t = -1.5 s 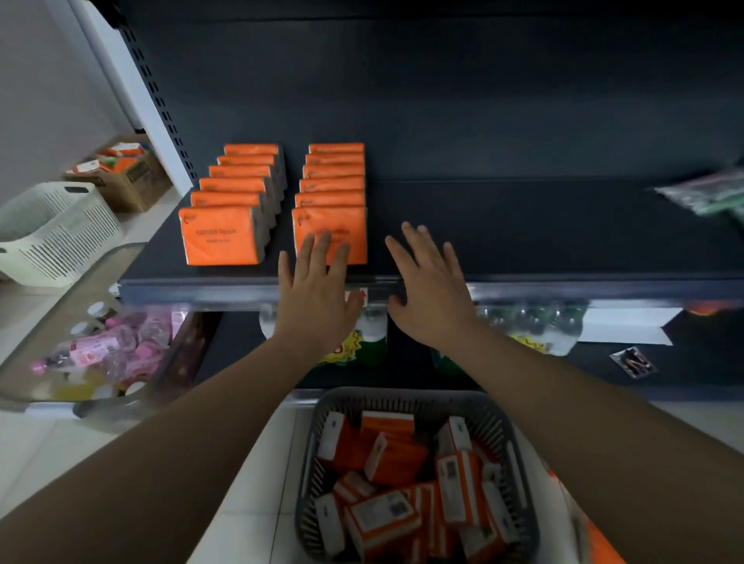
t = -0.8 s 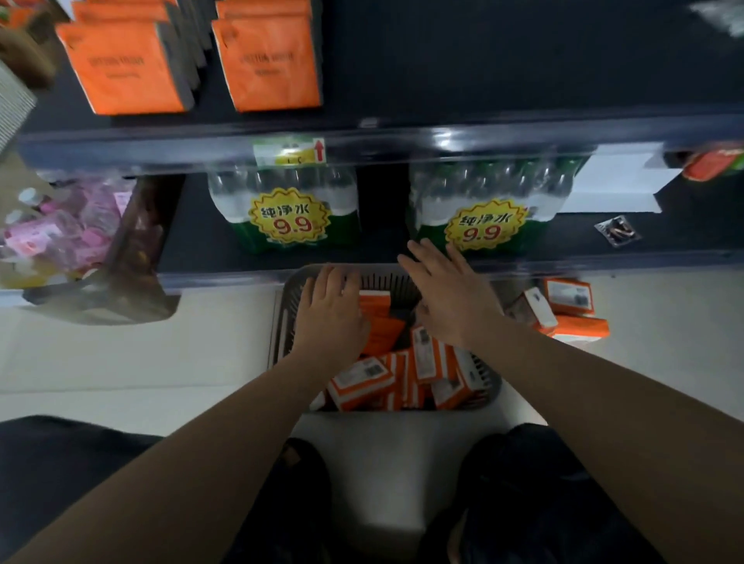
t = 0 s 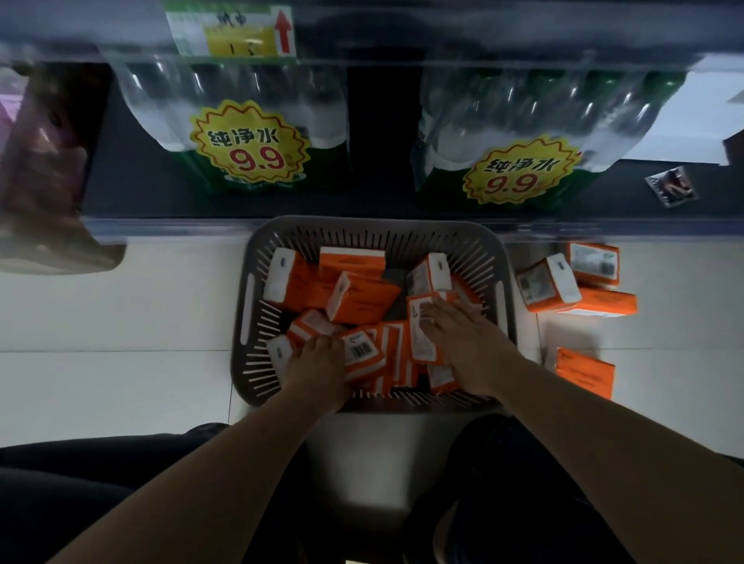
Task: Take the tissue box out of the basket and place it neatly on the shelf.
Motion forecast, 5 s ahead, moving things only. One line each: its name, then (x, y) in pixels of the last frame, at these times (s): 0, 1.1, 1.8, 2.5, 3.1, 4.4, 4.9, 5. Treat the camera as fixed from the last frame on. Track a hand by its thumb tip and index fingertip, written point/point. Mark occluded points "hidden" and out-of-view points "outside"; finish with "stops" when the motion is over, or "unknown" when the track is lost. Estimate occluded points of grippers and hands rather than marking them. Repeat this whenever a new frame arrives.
orange tissue pack: (360, 352) (342, 315) (339, 308) (315, 268) (279, 169) outside outside outside
orange tissue pack: (425, 327) (405, 325) (400, 316) (369, 275) (375, 201) outside outside outside
left hand: (353, 381)/(341, 334) (347, 317)/(332, 303) (334, 280)/(320, 280) (330, 198)/(327, 226) (354, 148)/(306, 127) outside outside outside
right hand: (445, 360)/(417, 310) (408, 332)/(397, 298) (405, 310)/(400, 297) (367, 243)/(371, 235) (382, 143)/(402, 102) outside outside outside

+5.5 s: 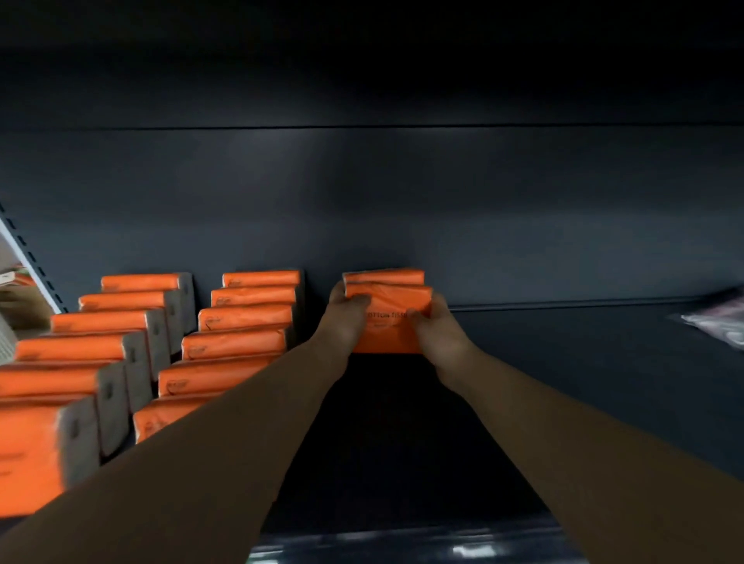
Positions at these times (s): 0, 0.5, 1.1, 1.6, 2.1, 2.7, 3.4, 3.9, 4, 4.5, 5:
left hand: (364, 294)/(358, 278) (363, 289)/(357, 275) (354, 292)/(346, 274) (353, 290)/(341, 271) (357, 285)/(350, 260) (360, 297)/(356, 241) (341, 430)/(340, 347) outside/(309, 515) outside outside outside
right hand: (411, 304)/(410, 287) (407, 304)/(401, 288) (407, 310)/(403, 289) (404, 315)/(400, 303) (401, 312)/(413, 290) (404, 311)/(420, 250) (398, 415)/(411, 326) outside/(434, 533) outside outside outside

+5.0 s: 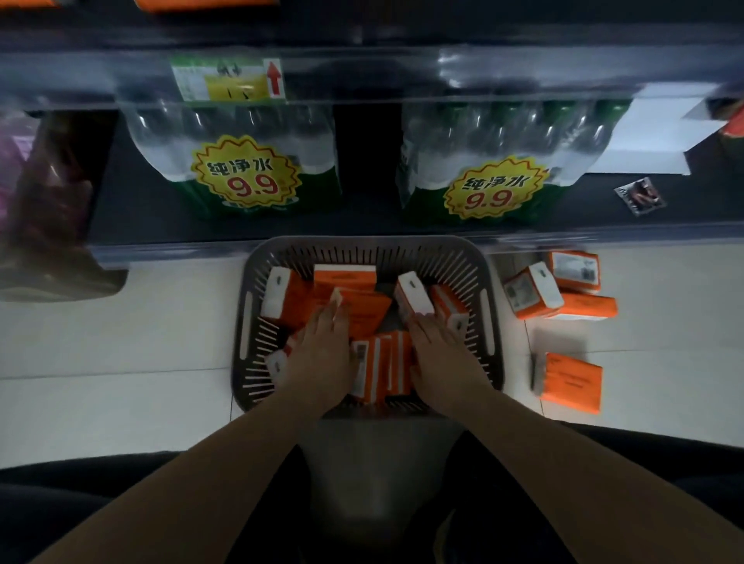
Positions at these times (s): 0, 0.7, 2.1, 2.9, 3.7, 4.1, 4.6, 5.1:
orange tissue pack: (367, 370) (366, 352) (361, 334) (323, 297) (308, 173) outside outside outside
orange tissue pack: (399, 363) (396, 363) (383, 352) (377, 296) (390, 190) (430, 12) outside outside
left hand: (360, 347)/(342, 291) (380, 369)/(362, 351) (369, 344)/(358, 345) (345, 248)/(341, 271) (354, 160)/(329, 158) outside outside outside
right hand: (410, 365)/(408, 311) (397, 347)/(380, 321) (392, 346)/(383, 322) (381, 279)/(391, 285) (409, 155)/(414, 148) outside outside outside

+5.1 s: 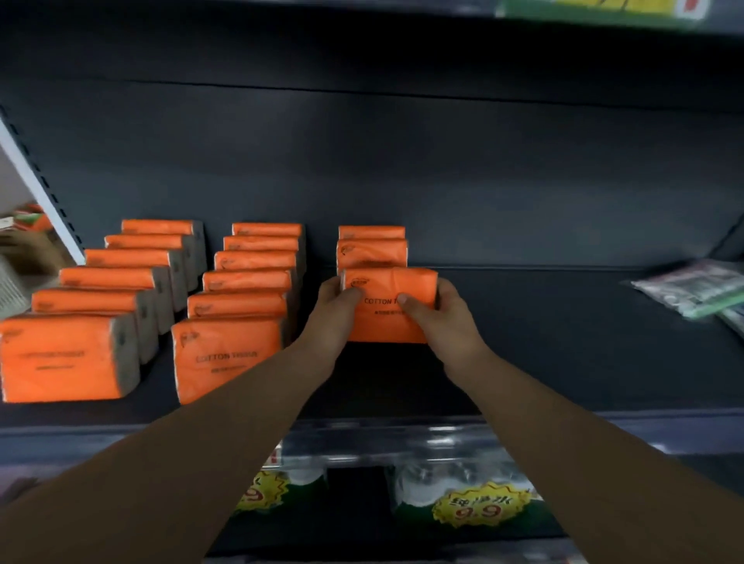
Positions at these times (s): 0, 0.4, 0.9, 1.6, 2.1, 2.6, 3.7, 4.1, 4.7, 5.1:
orange tissue pack: (352, 293) (364, 278) (376, 262) stops
left hand: (360, 283)/(350, 272) (354, 275)/(348, 262) (357, 281)/(351, 265) (357, 282)/(345, 271) (357, 288)/(337, 266) (371, 305)/(353, 239) outside/(312, 467) outside outside outside
right hand: (400, 291)/(410, 277) (390, 282)/(405, 261) (388, 287)/(402, 264) (387, 294)/(397, 271) (390, 293)/(426, 253) (395, 305)/(415, 246) outside/(397, 477) outside outside outside

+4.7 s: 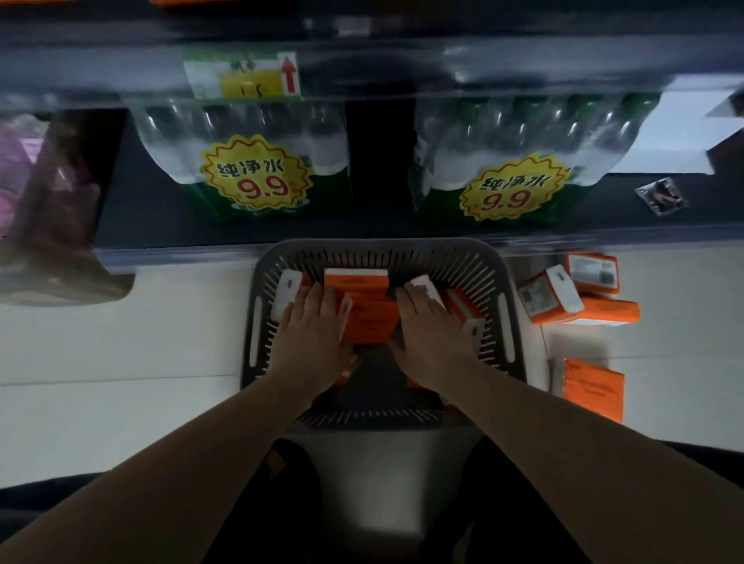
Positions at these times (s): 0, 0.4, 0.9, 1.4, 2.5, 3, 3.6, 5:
orange tissue pack: (356, 281) (356, 281) (360, 277) (364, 282) (367, 257) (386, 158) outside outside
orange tissue pack: (370, 319) (370, 319) (365, 322) (366, 330) (381, 303) (420, 232) outside outside
left hand: (359, 336)/(338, 280) (349, 302)/(329, 271) (335, 290)/(328, 266) (333, 288)/(332, 271) (344, 257)/(341, 246) (357, 143)/(353, 149) outside outside
right hand: (388, 334)/(399, 280) (381, 333)/(383, 293) (389, 315)/(387, 297) (390, 324)/(386, 313) (406, 302)/(405, 284) (452, 218)/(460, 176) outside outside

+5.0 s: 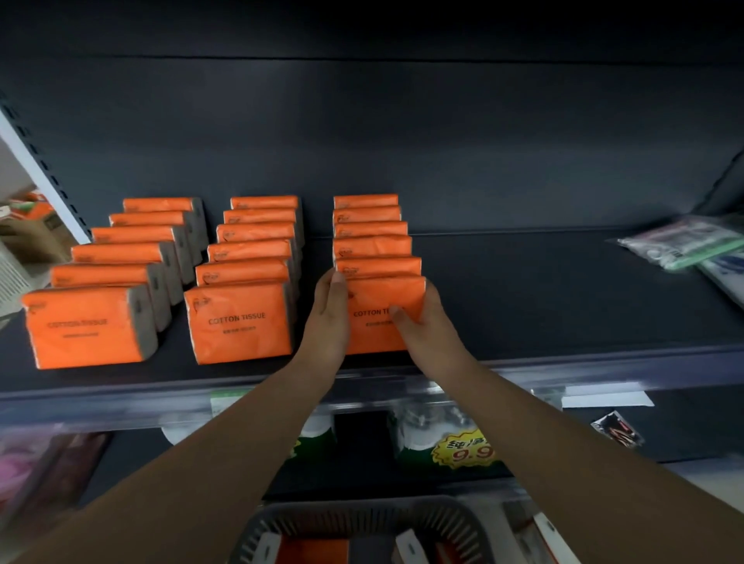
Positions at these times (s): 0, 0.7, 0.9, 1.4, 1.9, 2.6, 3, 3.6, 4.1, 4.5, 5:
left hand: (337, 267)/(344, 260) (340, 264)/(347, 261) (343, 266)/(338, 259) (360, 275)/(352, 250) (364, 276)/(342, 225) (333, 381)/(318, 319) (319, 479)/(306, 406) outside/(290, 549) outside outside outside
right hand: (388, 300)/(396, 276) (392, 307)/(400, 277) (392, 307)/(400, 279) (396, 290)/(429, 244) (397, 285)/(411, 224) (382, 375)/(387, 300) (374, 466)/(376, 383) outside/(345, 541) outside outside outside

